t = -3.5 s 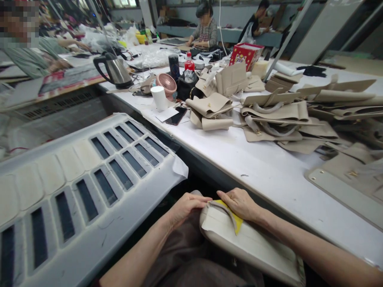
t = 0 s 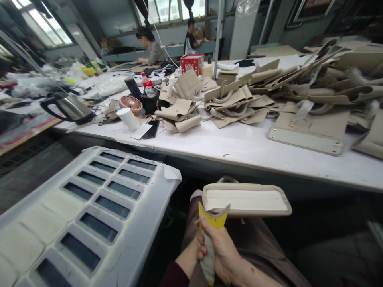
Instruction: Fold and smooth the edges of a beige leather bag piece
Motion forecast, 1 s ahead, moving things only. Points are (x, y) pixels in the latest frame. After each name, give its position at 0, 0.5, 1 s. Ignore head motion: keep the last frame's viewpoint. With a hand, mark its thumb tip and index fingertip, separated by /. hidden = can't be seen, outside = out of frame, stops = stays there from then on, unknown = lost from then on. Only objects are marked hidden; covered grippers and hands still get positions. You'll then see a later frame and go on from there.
yellow scraper tool with wrapped handle: (211, 230) (210, 224) (210, 221)
right hand: (203, 215)/(198, 225) (203, 207)/(197, 218) (204, 205)/(198, 218)

